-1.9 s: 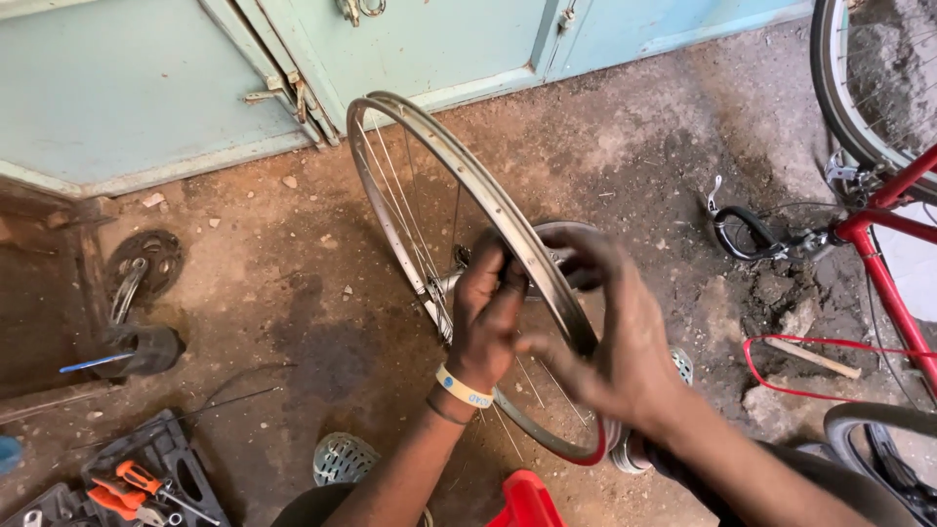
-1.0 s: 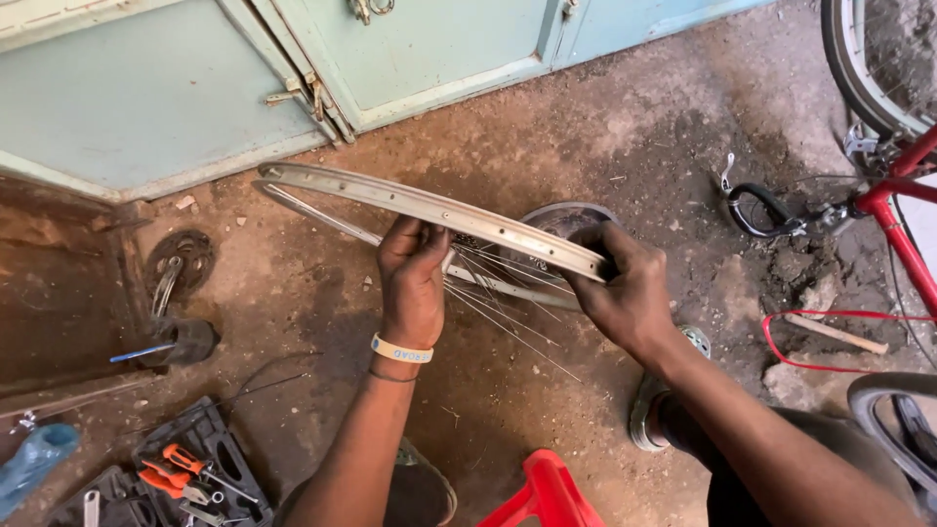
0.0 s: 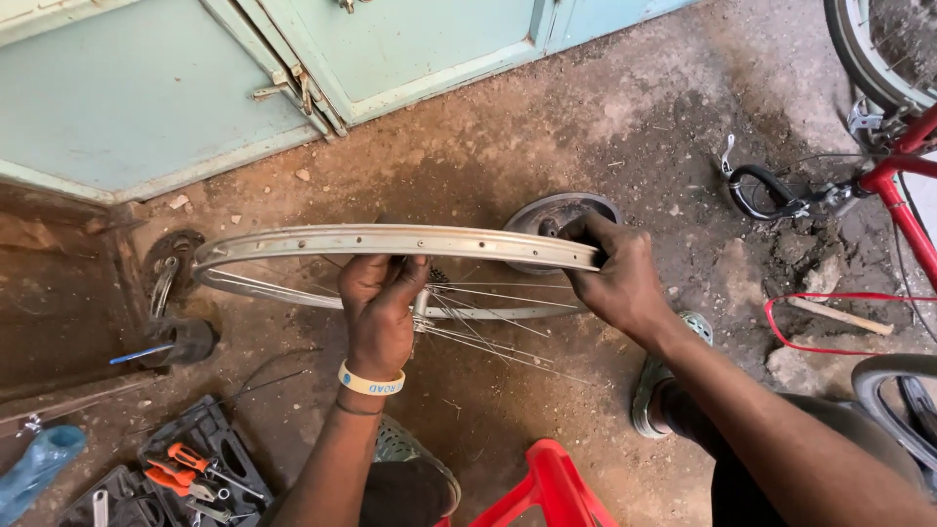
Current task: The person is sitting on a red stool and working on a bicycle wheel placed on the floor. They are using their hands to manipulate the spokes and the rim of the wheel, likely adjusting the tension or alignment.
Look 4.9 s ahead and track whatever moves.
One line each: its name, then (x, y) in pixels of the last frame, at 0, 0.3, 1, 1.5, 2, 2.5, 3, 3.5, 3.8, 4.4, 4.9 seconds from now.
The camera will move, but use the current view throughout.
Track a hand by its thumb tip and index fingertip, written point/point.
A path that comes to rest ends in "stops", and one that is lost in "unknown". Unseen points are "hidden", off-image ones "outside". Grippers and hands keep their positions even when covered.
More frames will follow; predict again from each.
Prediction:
silver bicycle wheel with loose spokes: (407, 274) (386, 269) (399, 257) (393, 258) (412, 247) (431, 283) (442, 279) (441, 279) (448, 271) (446, 290) (434, 304)
left hand: (423, 256)/(428, 233) (407, 236)/(410, 212) (402, 206)/(407, 196) (397, 214)/(395, 199) (408, 220)/(417, 205) (420, 225)/(429, 224) (454, 215)/(462, 205) (462, 221)/(457, 211) (497, 249)/(486, 251) (465, 237)/(463, 203) (483, 250)/(463, 258)
right hand: (555, 259)/(557, 255) (546, 244)/(552, 223) (486, 367)/(491, 358) (524, 295)/(526, 296) (524, 267)/(527, 268) (537, 266)/(547, 268) (567, 222)/(576, 232) (571, 220)/(580, 224) (569, 217)/(578, 227) (541, 296)/(526, 255) (533, 267)/(524, 261)

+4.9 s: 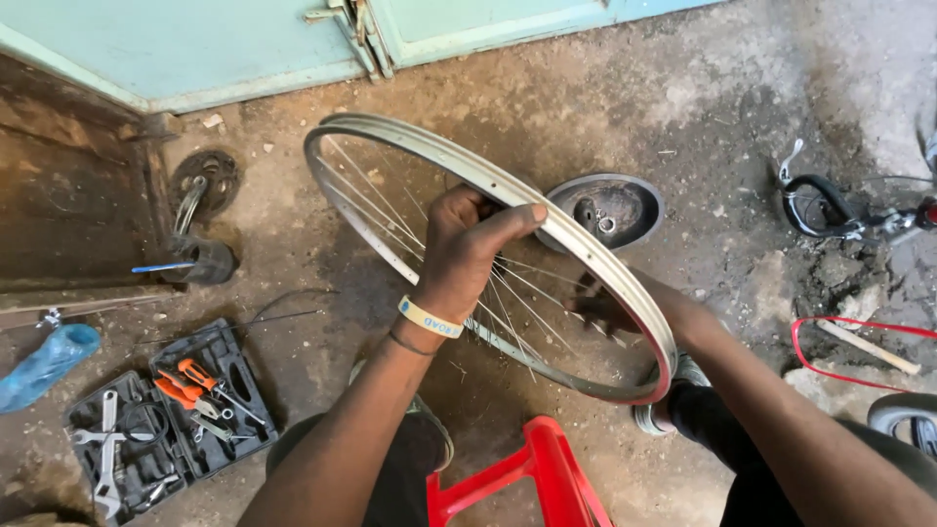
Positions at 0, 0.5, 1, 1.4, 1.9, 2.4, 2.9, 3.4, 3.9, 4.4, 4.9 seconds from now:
silver bicycle wheel with loose spokes: (490, 259) (502, 275) (504, 277) (504, 283) (501, 278) (502, 278) (500, 280) (501, 280) (489, 278) (493, 273) (484, 280)
left hand: (554, 211)/(530, 216) (571, 254)/(557, 257) (565, 256)/(560, 258) (565, 259)/(557, 260) (562, 255)/(555, 252) (561, 257)/(556, 250) (559, 263)/(556, 258) (563, 263)/(553, 258) (556, 260)/(546, 252) (548, 244)/(542, 241) (557, 262)/(553, 261)
right hand: (593, 240)/(575, 234) (666, 147)/(562, 207) (499, 318)/(516, 297) (492, 317)/(514, 307) (510, 314)/(520, 321) (499, 332)/(509, 337) (498, 331)/(509, 322) (499, 329)/(505, 319) (536, 325)/(538, 326) (536, 315)/(532, 297) (559, 252)/(551, 248)

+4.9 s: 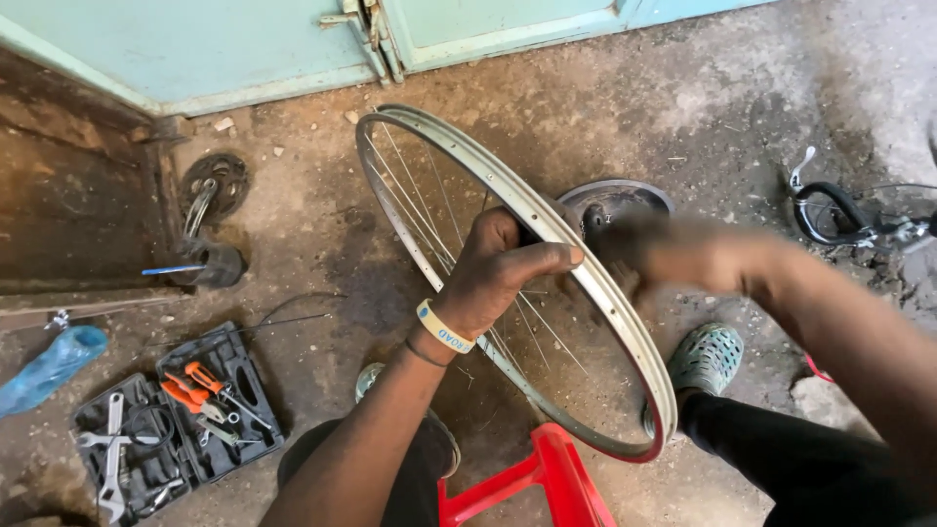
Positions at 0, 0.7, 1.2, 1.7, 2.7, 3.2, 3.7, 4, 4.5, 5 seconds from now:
silver bicycle wheel with loose spokes: (514, 283) (522, 282) (521, 280) (518, 269) (515, 253) (499, 264) (513, 262) (522, 268) (528, 275) (519, 295)
left hand: (589, 265)/(583, 264) (594, 263)/(582, 265) (594, 260)/(577, 260) (593, 243)/(578, 247) (535, 178)/(519, 218) (523, 207)/(529, 203) (545, 220)/(546, 205) (541, 227)/(547, 216) (550, 235)/(546, 231) (551, 250)/(549, 236)
right hand: (582, 256)/(572, 252) (453, 170)/(459, 152) (477, 184)/(486, 153) (563, 198)/(564, 178) (579, 336)/(580, 325) (483, 297)/(473, 291) (494, 300)/(488, 296) (510, 307)/(502, 307) (507, 314)/(498, 307) (509, 316)/(498, 322)

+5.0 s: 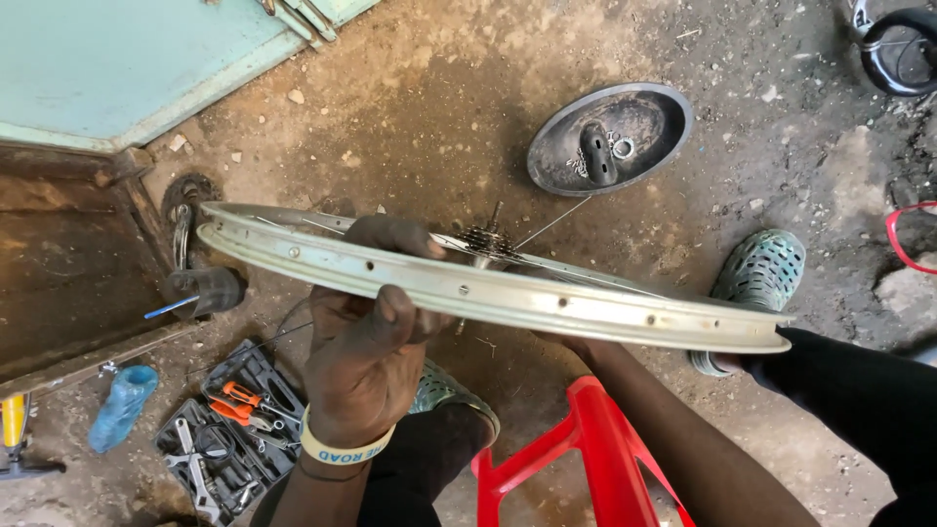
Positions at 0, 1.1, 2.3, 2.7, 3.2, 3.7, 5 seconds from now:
silver bicycle wheel with loose spokes: (486, 278) (454, 285) (394, 261) (399, 253) (405, 270) (421, 265) (429, 248)
left hand: (404, 296)/(428, 254) (298, 278)/(332, 244) (276, 203)/(314, 215) (273, 187)/(320, 201) (289, 184)/(330, 261) (404, 211)/(411, 219) (413, 202)/(445, 170)
right hand: (508, 282)/(498, 290) (496, 316)/(497, 312) (643, 324)/(609, 316) (648, 263)/(619, 262) (551, 295)/(544, 298) (545, 274)/(556, 276) (597, 227)/(589, 176)

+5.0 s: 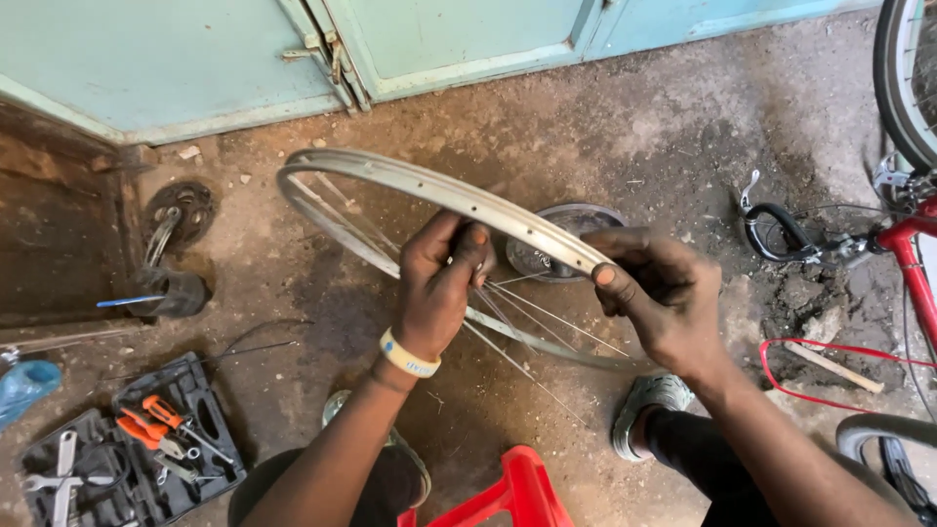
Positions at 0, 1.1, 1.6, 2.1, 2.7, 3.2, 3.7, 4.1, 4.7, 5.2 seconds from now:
silver bicycle wheel with loose spokes: (480, 263) (454, 264) (490, 258) (497, 242) (496, 264) (483, 319) (505, 312) (508, 295) (505, 291) (491, 304)
left hand: (484, 229)/(507, 215) (475, 247)/(455, 283) (516, 337)/(512, 339) (534, 320)/(533, 315) (530, 282)/(531, 290) (534, 285)/(538, 292) (570, 343)/(568, 319) (598, 360)/(595, 342) (570, 283)/(583, 294) (577, 303)/(593, 312)
right hand: (592, 271)/(590, 240) (670, 234)/(669, 233) (553, 267)/(545, 265) (547, 272)/(546, 283) (548, 254)/(547, 249) (597, 343)/(612, 314) (644, 291)/(637, 288) (656, 294)/(651, 292) (661, 336)/(658, 324) (640, 282)/(635, 277)

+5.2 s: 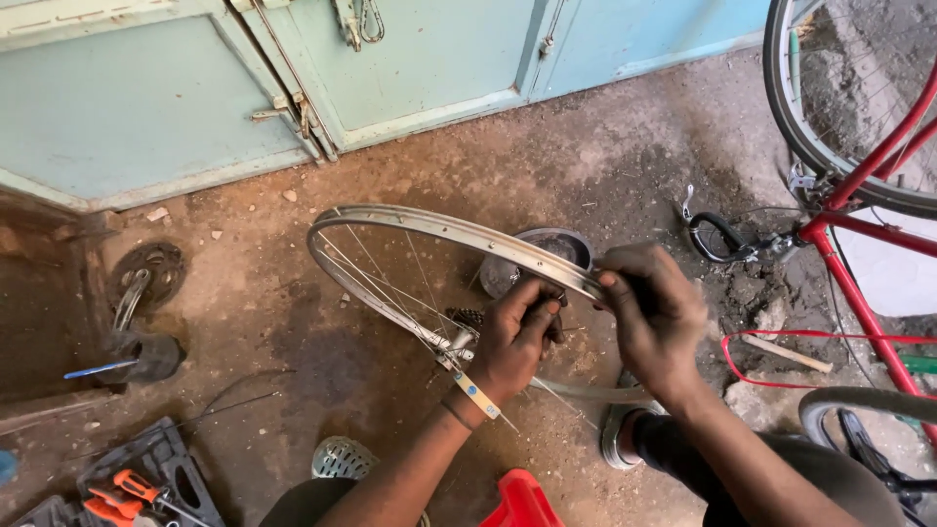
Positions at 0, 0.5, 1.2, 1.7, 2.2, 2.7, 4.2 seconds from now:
silver bicycle wheel with loose spokes: (476, 310) (480, 309) (496, 311) (491, 308) (492, 304) stops
left hand: (550, 303)/(565, 308) (555, 305)/(566, 310) (554, 308)/(565, 312) (571, 315)/(583, 313) (577, 318)/(589, 314) (590, 309)/(599, 305) (593, 290)/(595, 289)
right hand: (599, 272)/(595, 269) (602, 278)/(604, 274) (607, 304)/(591, 305) (606, 300)/(600, 303) (611, 291)/(595, 297) (610, 288)/(599, 292) (604, 283)/(596, 288)

